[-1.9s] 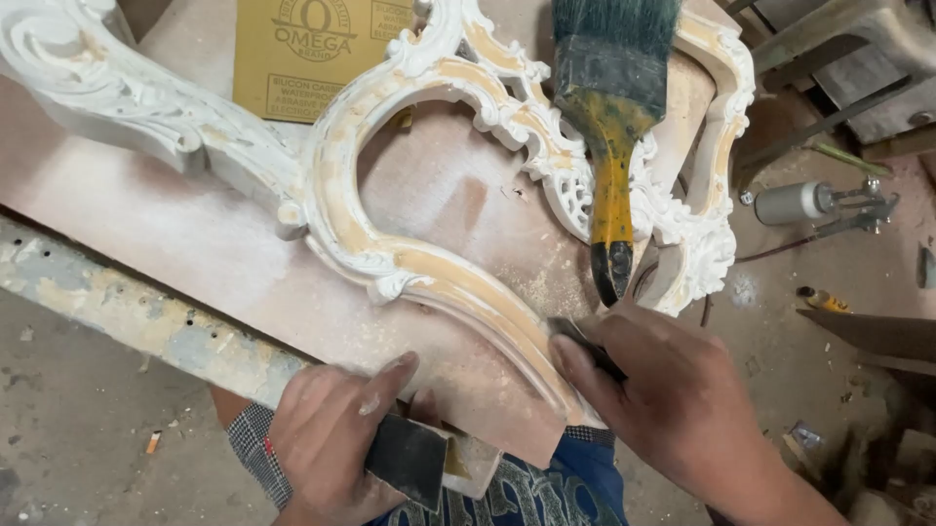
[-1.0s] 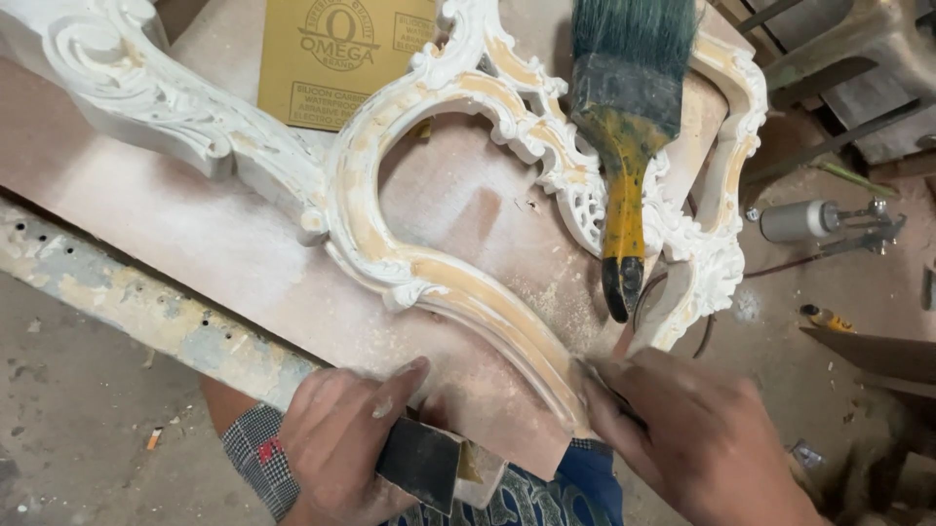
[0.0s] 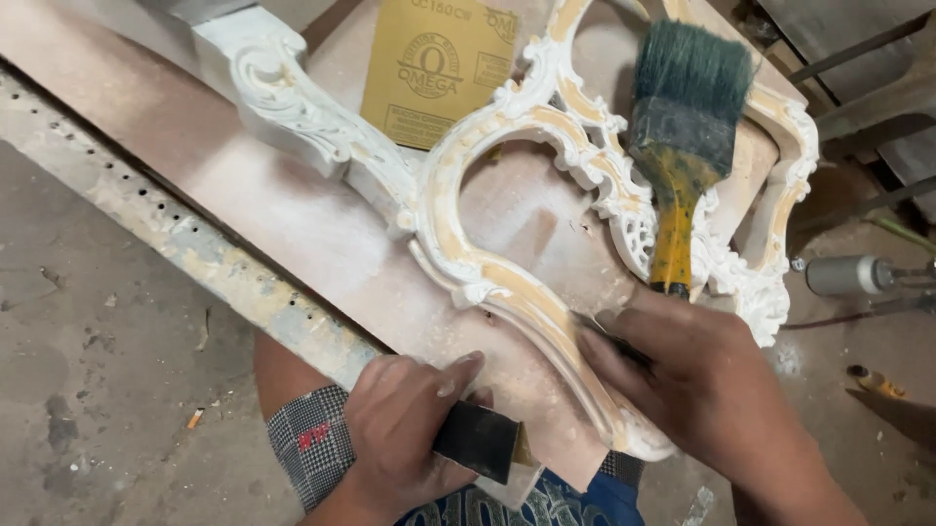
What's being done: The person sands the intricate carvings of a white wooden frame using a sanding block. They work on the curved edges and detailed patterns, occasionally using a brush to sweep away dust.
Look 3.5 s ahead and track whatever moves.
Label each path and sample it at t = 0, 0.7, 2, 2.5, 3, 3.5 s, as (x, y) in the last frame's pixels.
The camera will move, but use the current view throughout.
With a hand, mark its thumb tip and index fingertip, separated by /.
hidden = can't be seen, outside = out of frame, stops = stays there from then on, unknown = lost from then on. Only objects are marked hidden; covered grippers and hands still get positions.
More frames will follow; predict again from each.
short folded black and yellow sandpaper: (480, 441) (479, 441) (472, 435) (481, 437) (480, 440) (470, 414)
long folded black sandpaper strip: (617, 342) (540, 276) (536, 157) (526, 156) (556, 133) (503, 139)
left hand: (484, 401)/(479, 362) (479, 422)/(477, 363) (467, 436)/(466, 356) (485, 456)/(472, 361) (493, 443)/(470, 367) (474, 402)/(463, 360)
right hand: (584, 343)/(595, 347) (491, 272)/(501, 275) (495, 172)/(514, 195) (484, 200)/(531, 171) (527, 192)/(483, 171) (498, 247)/(459, 243)

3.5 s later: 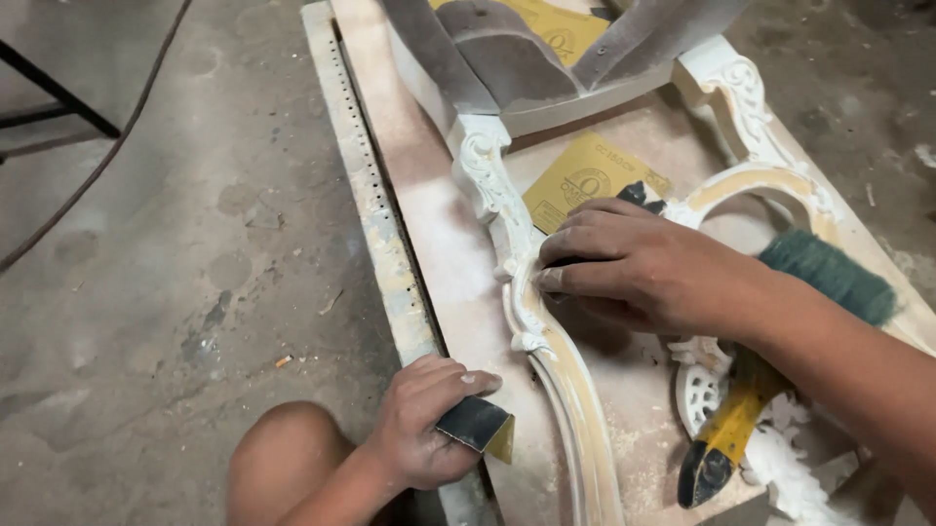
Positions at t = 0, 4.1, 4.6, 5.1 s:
short folded black and yellow sandpaper: (477, 425) (378, 466) (443, 333) (459, 342)
long folded black sandpaper strip: (600, 234) (578, 228) (571, 220) (576, 231)
left hand: (485, 418)/(496, 383) (360, 459)/(339, 467) (434, 333)/(454, 314) (445, 335)/(465, 321)
right hand: (562, 307)/(536, 287) (534, 328)/(518, 319) (536, 326)/(518, 312) (538, 336)/(525, 321)

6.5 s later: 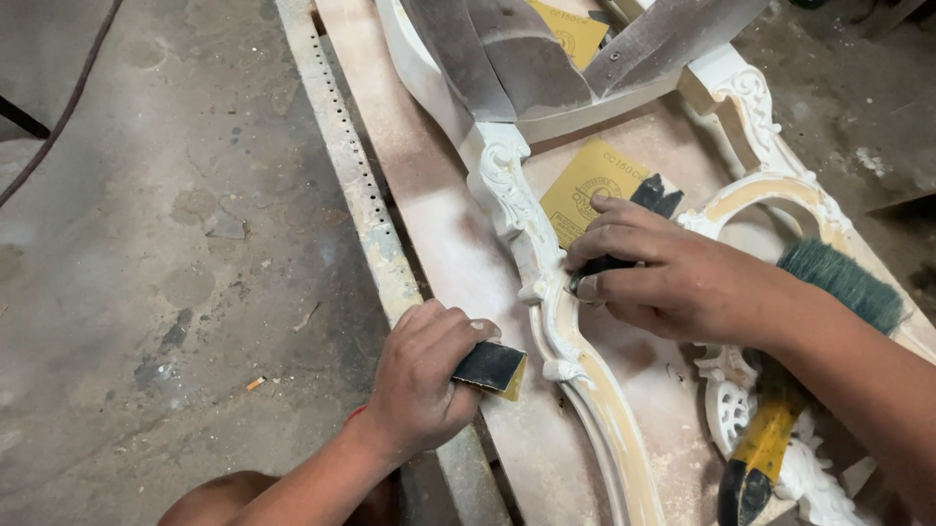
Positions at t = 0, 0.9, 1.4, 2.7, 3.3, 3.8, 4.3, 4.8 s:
long folded black sandpaper strip: (626, 231) (611, 245) (613, 244) (617, 249) (650, 226) (627, 243) (622, 204) (610, 245)
right hand: (592, 314)/(587, 309) (581, 354)/(567, 335) (586, 340)/(568, 328) (581, 361)/(563, 350) (601, 349)/(602, 344) (573, 363)/(564, 349) (591, 306)/(587, 298) (578, 348)/(574, 339)

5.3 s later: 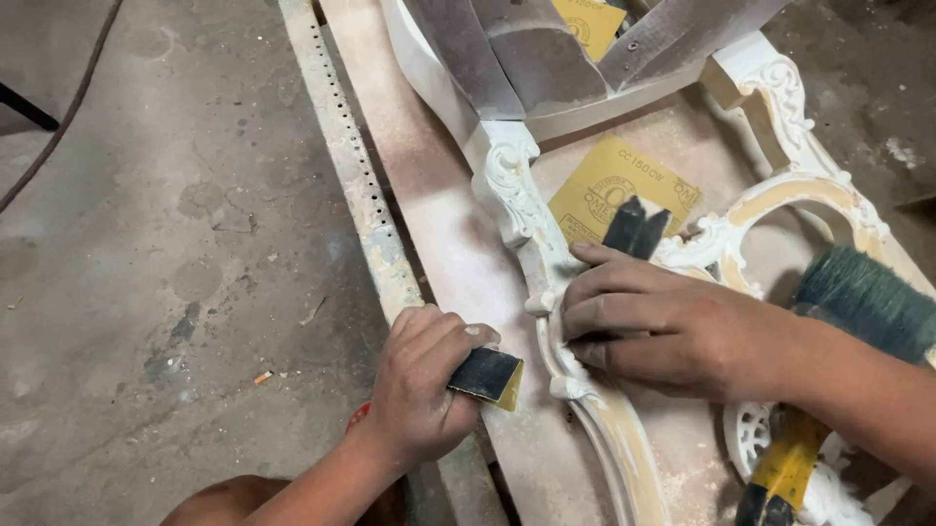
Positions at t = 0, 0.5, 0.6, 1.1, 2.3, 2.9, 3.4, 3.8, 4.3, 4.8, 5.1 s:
long folded black sandpaper strip: (620, 254) (623, 262) (623, 228) (623, 231) (628, 232) (643, 268) (654, 308) hidden hidden hidden hidden
left hand: (471, 362)/(492, 349) (466, 364)/(490, 351) (465, 363)/(491, 350) (469, 366)/(492, 350) (472, 363)/(495, 348) (466, 363)/(492, 347) (468, 367)/(491, 349) (465, 372)/(490, 350) (463, 377)/(489, 347) (467, 372)/(490, 347) (467, 380)/(491, 347)
right hand: (584, 376)/(583, 365) (583, 373)/(571, 361) (588, 349)/(574, 337) (586, 359)/(582, 342) (586, 354)/(591, 346) (588, 370)/(581, 362) (606, 358)/(589, 332) (597, 376)/(583, 363) (604, 331)/(595, 313) (614, 316)/(596, 293) (622, 298)/(606, 277)

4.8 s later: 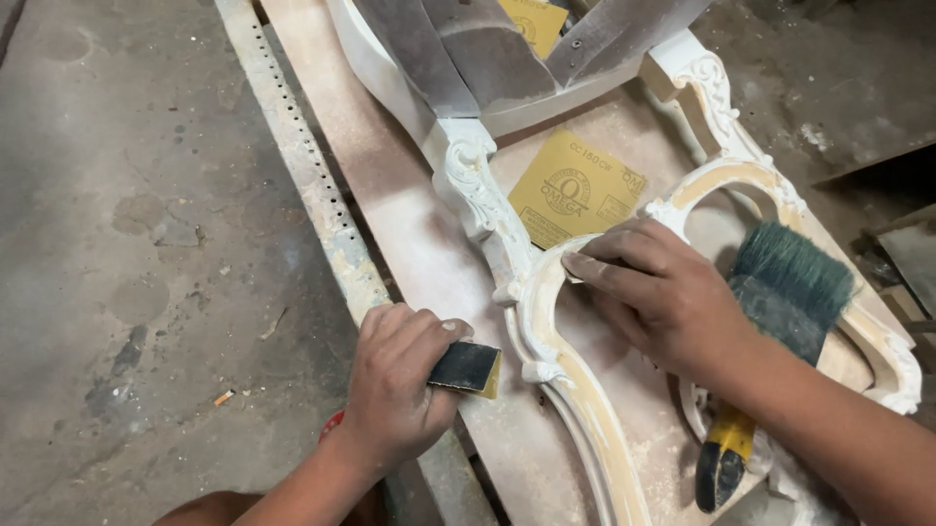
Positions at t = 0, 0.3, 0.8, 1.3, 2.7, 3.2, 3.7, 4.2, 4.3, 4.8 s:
long folded black sandpaper strip: hidden hidden hidden hidden hidden hidden hidden (625, 324) (632, 352) (622, 352)
right hand: (578, 301)/(561, 281) (584, 284)/(568, 265) (585, 296)/(572, 282) (641, 273)/(635, 249) (614, 393)/(593, 391) (585, 377)/(562, 339) (584, 376)/(563, 341) (612, 365)/(571, 320) (621, 370)/(581, 321) (580, 348)/(577, 355)

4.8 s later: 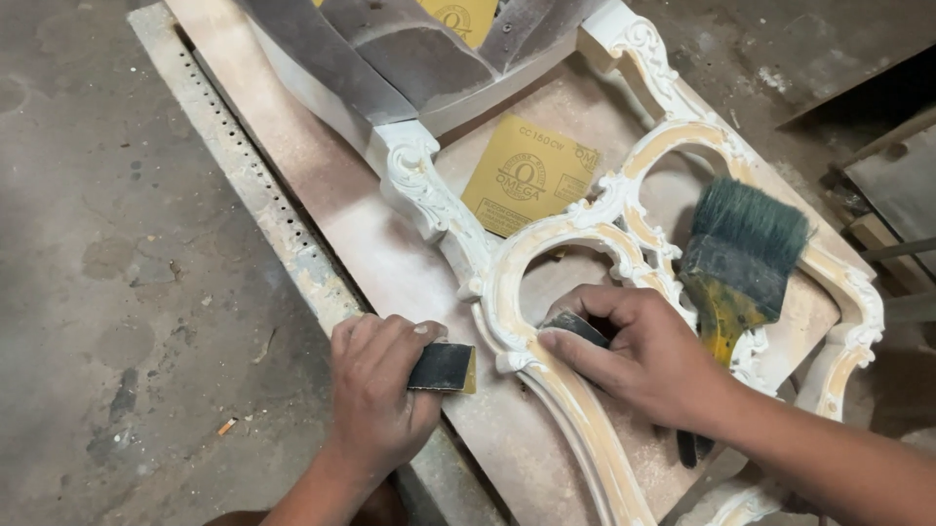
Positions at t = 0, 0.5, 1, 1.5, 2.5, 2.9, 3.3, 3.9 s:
long folded black sandpaper strip: (582, 332) (578, 339) (596, 360) (624, 391) (611, 385) (580, 370) (586, 362) (586, 348)
left hand: (421, 377)/(441, 337) (422, 383)/(442, 338) (427, 373)/(445, 335) (421, 376)/(441, 339) (443, 374)/(442, 339) stops
right hand: (541, 334)/(542, 340) (533, 330)/(562, 351) (524, 327)/(551, 341) (550, 356)/(587, 372) (559, 349)/(567, 345) (531, 332)/(547, 340) (531, 342)/(537, 333) (519, 336)/(530, 342)

